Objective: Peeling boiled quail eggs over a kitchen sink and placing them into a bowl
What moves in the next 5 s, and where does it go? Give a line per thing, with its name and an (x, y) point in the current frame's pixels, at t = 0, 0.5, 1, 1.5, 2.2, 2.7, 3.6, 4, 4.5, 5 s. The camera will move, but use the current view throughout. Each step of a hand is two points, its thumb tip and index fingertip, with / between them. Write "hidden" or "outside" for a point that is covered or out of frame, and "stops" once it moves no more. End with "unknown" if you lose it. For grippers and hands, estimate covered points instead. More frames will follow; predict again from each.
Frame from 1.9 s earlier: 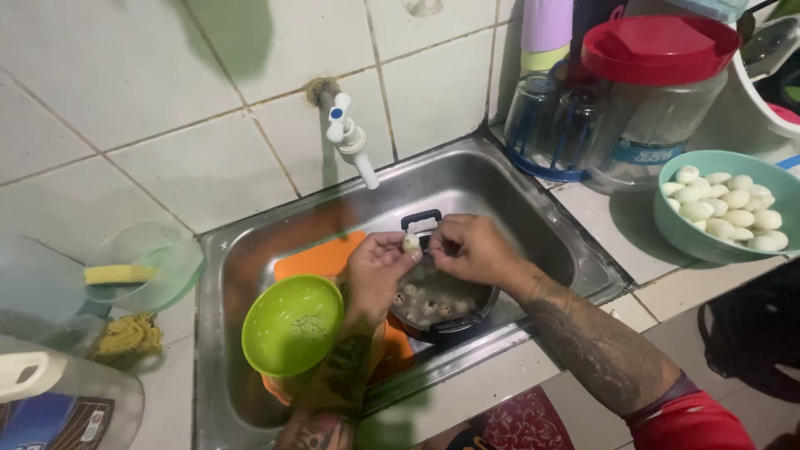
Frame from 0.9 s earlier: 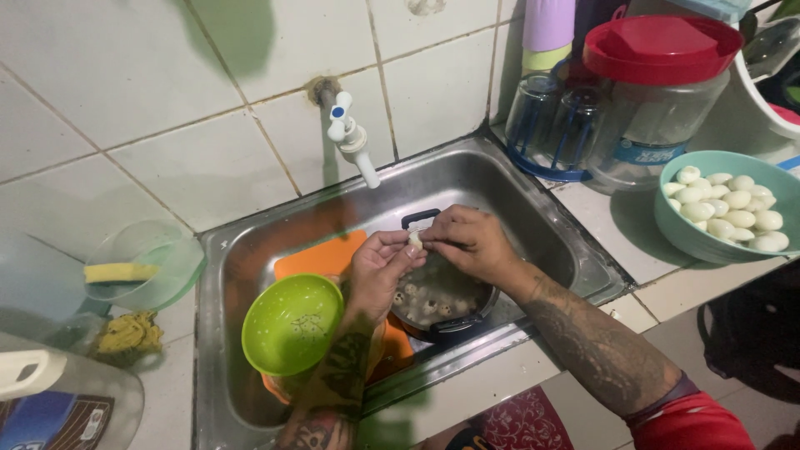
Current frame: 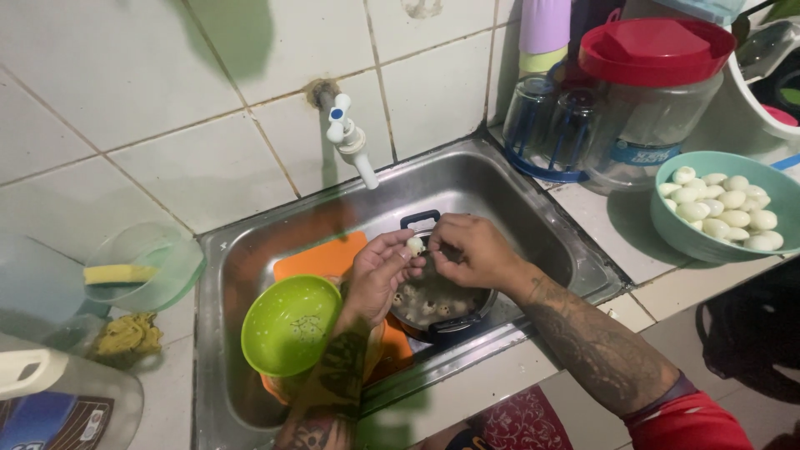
left hand: (408, 252)/(410, 234) (407, 251)/(411, 234) (411, 256)/(406, 235) (422, 263)/(413, 244) (406, 257)/(415, 242) (407, 259)/(411, 241) (418, 262)/(411, 244) (415, 264)/(415, 245) (410, 296)/(414, 299) (417, 291)/(420, 299)
right hand: (427, 259)/(436, 252) (425, 254)/(426, 250) (419, 253)/(417, 243) (425, 248)/(429, 249) (429, 240)/(437, 243) (440, 233)/(443, 229) (424, 255)/(426, 251) (432, 243)/(439, 244) (447, 293)/(456, 290) (452, 293)/(448, 287)

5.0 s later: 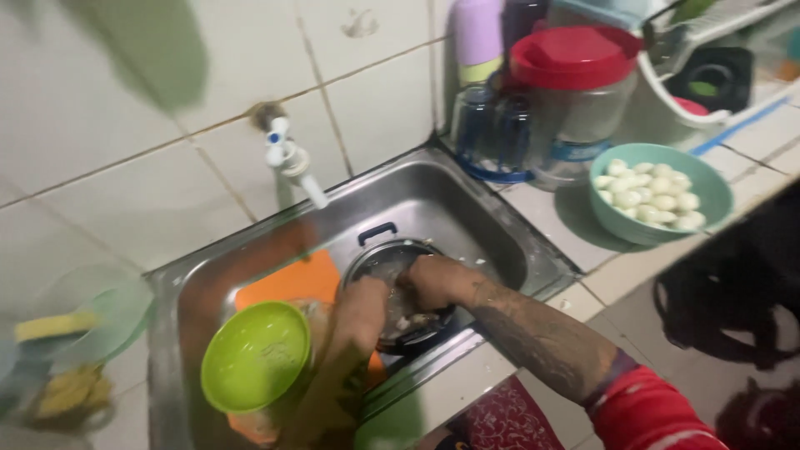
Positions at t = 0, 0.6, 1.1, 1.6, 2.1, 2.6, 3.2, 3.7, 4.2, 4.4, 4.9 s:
left hand: (384, 301)/(388, 310) (368, 259)/(370, 247) (376, 261)/(370, 247) (383, 266)/(369, 249) (390, 270)/(374, 255) (387, 274)/(375, 256) (377, 269)/(372, 255) (379, 272)/(380, 257) (360, 268)/(364, 247) (359, 264)/(368, 249) (365, 264)/(370, 250)
right hand: (418, 300)/(414, 294) (381, 266)/(374, 253) (383, 258)/(378, 252) (382, 257)/(380, 254) (387, 258)/(391, 256) (391, 254)/(398, 255) (382, 263)/(385, 261) (387, 262)/(395, 258) (389, 264)/(402, 262) (391, 264)/(387, 253) (382, 266)/(387, 263)

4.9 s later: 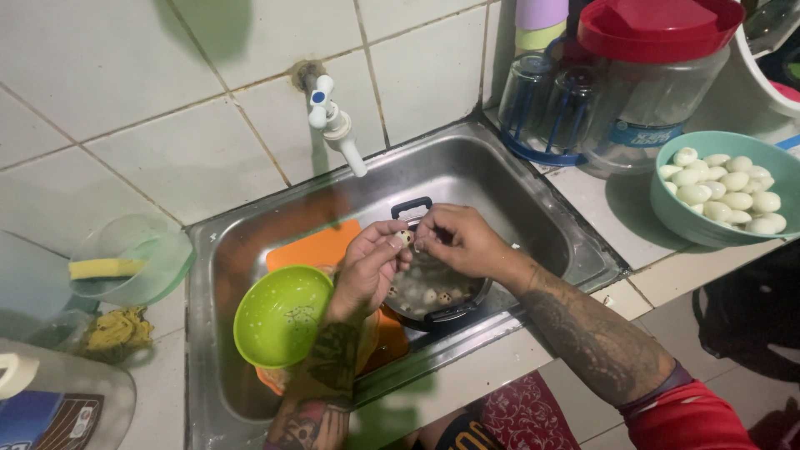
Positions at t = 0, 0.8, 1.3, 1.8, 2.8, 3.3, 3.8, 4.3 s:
small quail egg: (404, 238) (402, 242) (404, 242) (407, 241) (409, 240) (408, 242) (428, 243) hidden
left hand: (397, 240)/(404, 226) (391, 224)/(407, 242) (396, 224)/(407, 242) (401, 228)/(407, 239) (406, 241)/(407, 231) (405, 242)/(410, 230) (416, 251)/(398, 230) (417, 262)/(414, 249)
right hand: (416, 244)/(421, 241) (410, 251)/(406, 236) (411, 246)/(412, 241) (414, 247)/(422, 236) (415, 244)/(409, 236) (424, 223)/(418, 221) (421, 252)/(419, 239) (443, 267)/(445, 268)

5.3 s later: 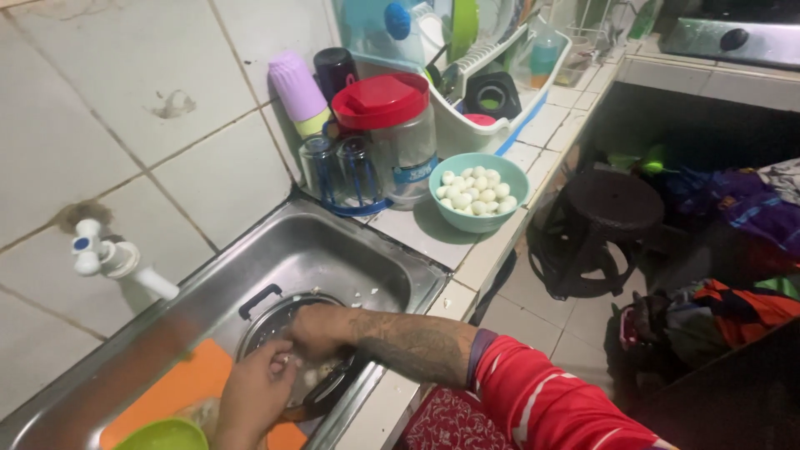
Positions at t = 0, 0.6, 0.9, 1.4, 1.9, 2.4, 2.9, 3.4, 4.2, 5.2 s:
left hand: (294, 364)/(293, 350) (299, 365)/(293, 364) (299, 368)/(295, 359) (309, 377)/(303, 356) (299, 396)/(316, 378) (291, 383)/(307, 362) (297, 385)/(304, 359) (314, 378)/(305, 356) (310, 378)/(307, 360) (267, 337)/(259, 319)
right hand: (305, 357)/(293, 353) (241, 297)/(220, 300) (313, 335)/(323, 334) (392, 214)/(370, 213) (325, 332)/(305, 326) (323, 348)/(329, 347) (371, 320)/(353, 304) (396, 368)/(378, 312) (422, 324)/(405, 311) (272, 331)/(261, 323)

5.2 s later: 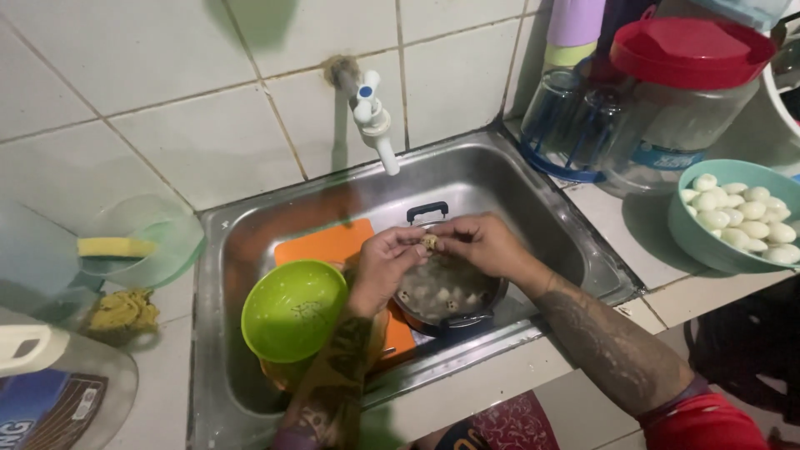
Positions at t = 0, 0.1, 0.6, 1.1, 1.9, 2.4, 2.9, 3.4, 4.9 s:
small quail egg: (429, 241) (428, 240) (429, 251) (426, 240) (427, 245) (414, 236) (422, 243) (406, 269) (434, 239)
left hand: (426, 248)/(424, 229) (426, 247)/(423, 229) (427, 253)/(427, 237) (417, 241)/(419, 232) (417, 242)/(423, 237) (401, 226)/(420, 232) (412, 228)/(428, 243) (400, 232)/(420, 224) (438, 255)/(428, 229)
right hand: (435, 246)/(429, 233) (437, 241)/(434, 232) (436, 256)/(446, 253) (436, 258)/(449, 252) (436, 255)/(439, 250) (444, 254)/(449, 248) (432, 253)/(436, 247) (443, 255)/(449, 248) (438, 253)/(450, 249)

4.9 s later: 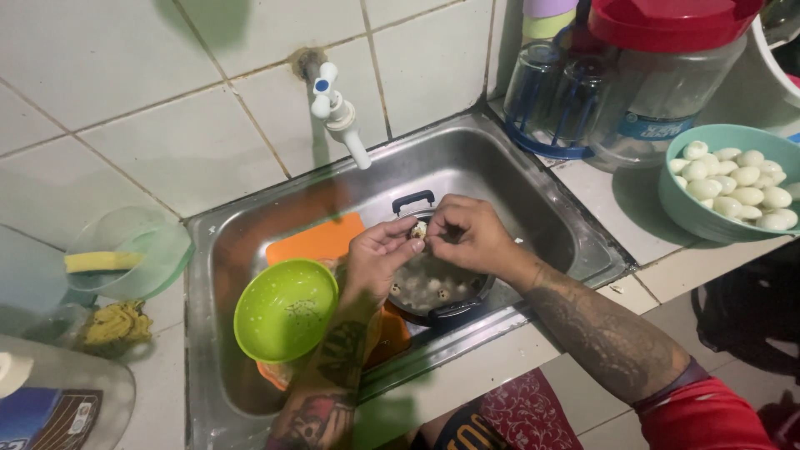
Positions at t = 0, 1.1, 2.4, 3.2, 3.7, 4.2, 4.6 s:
small quail egg: (419, 230) (413, 240) (414, 227) (411, 228) (411, 231) (401, 228) (411, 233)
left hand: (424, 245)/(413, 219) (428, 249)/(411, 224) (416, 242)/(411, 219) (406, 233)/(407, 220) (406, 234)/(409, 223) (388, 227)/(403, 217) (408, 239)/(413, 223)
right hand: (423, 244)/(434, 239) (441, 248)/(449, 246) (421, 234)/(422, 230) (425, 248)/(434, 242) (427, 240)/(429, 235) (423, 245)/(428, 240) (419, 240)/(418, 231)

